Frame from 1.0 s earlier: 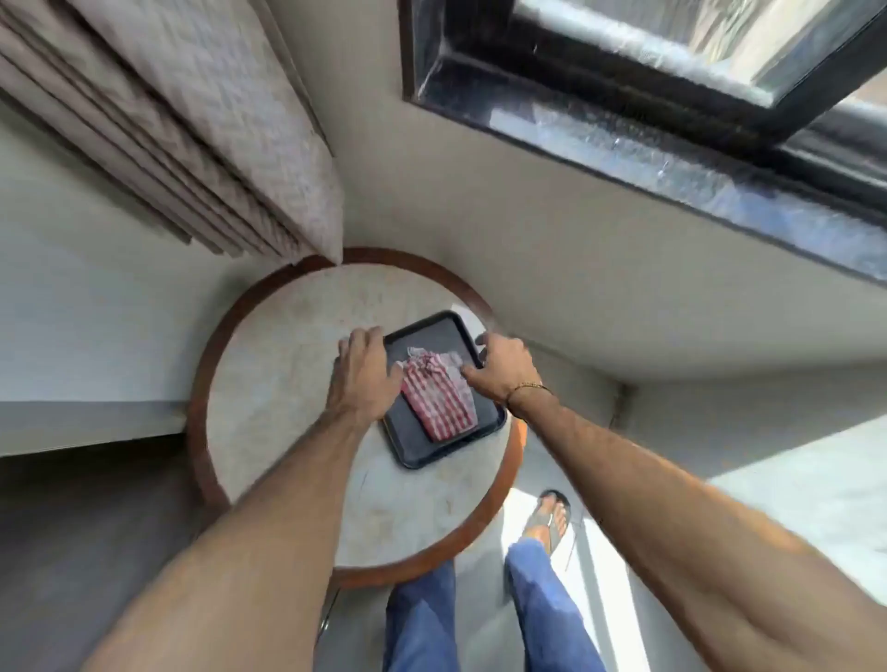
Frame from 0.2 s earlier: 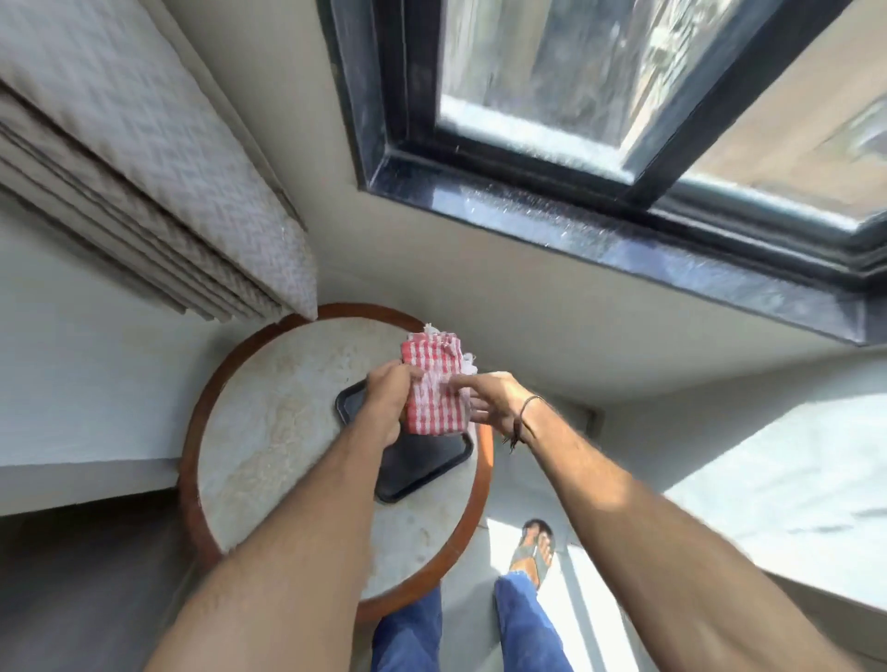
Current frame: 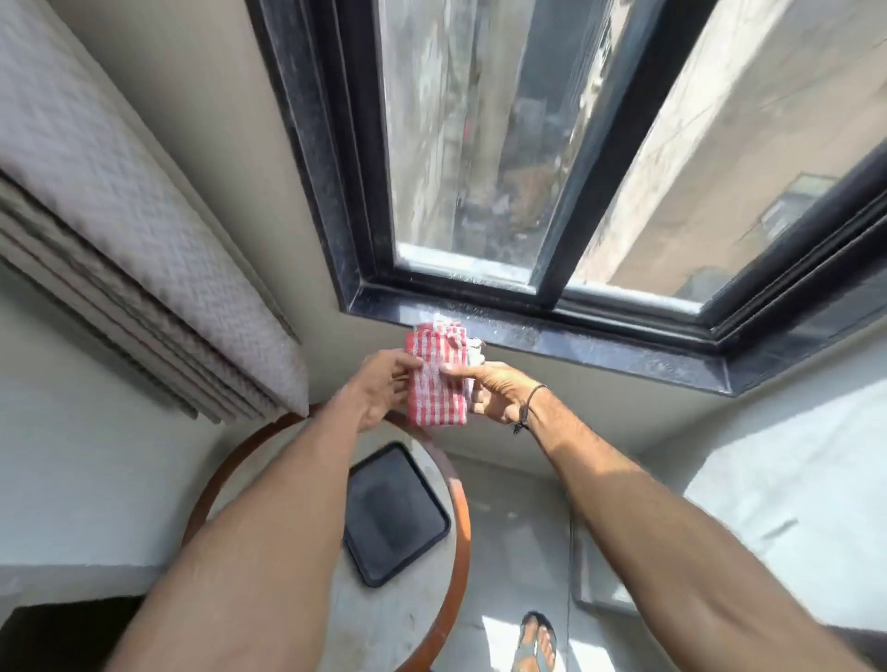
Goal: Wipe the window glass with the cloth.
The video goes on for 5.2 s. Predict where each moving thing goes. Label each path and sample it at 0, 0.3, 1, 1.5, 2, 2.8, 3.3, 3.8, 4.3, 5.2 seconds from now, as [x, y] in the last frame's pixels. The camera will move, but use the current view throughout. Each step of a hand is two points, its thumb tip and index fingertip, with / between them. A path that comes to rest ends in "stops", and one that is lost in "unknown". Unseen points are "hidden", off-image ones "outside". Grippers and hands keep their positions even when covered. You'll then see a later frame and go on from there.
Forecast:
red and white checkered cloth: [439, 374] [499, 156] outside outside outside [535, 68] outside outside outside outside
left hand: [422, 365]/[430, 360] [479, 126]/[487, 116] outside outside outside outside outside outside outside unknown
right hand: [439, 376]/[439, 373] [501, 145]/[494, 131] outside outside [499, 26]/outside [528, 134]/[505, 56] outside outside outside outside

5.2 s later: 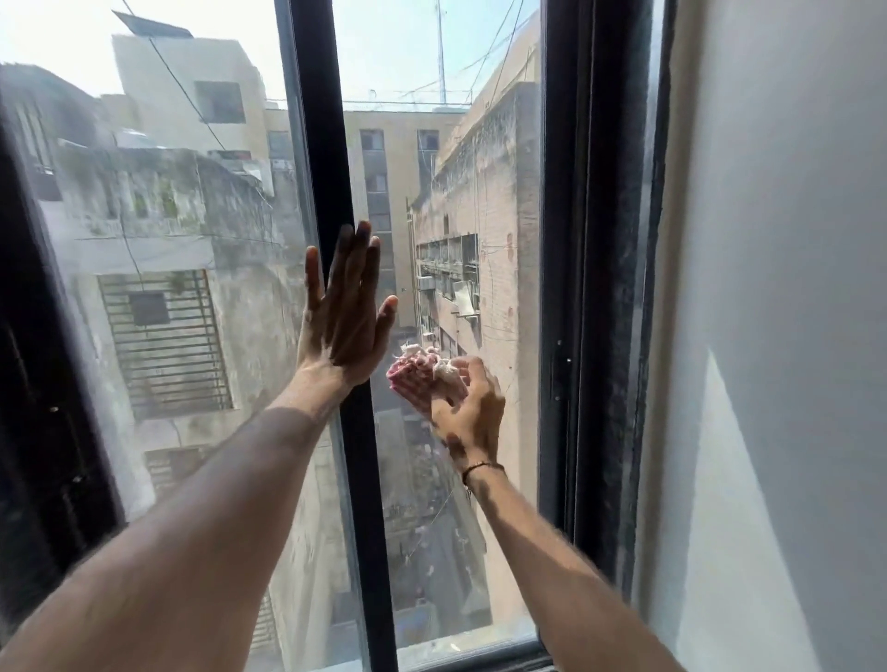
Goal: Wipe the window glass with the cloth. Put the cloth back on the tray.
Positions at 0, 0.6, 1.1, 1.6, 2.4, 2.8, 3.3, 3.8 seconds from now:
red and white checkered cloth: [423, 376] [468, 344] [429, 399] [462, 359] [434, 291] [428, 403] outside outside
left hand: [387, 292]/[366, 234] [391, 293]/[363, 234] [392, 294]/[364, 232] [386, 295]/[362, 235] [391, 296]/[371, 237] [412, 399]/[393, 392] outside outside
right hand: [429, 385]/[450, 368] [470, 341]/[497, 301] [441, 390]/[458, 348] [454, 361]/[490, 319] [420, 301]/[440, 267] [430, 350]/[436, 331] outside outside

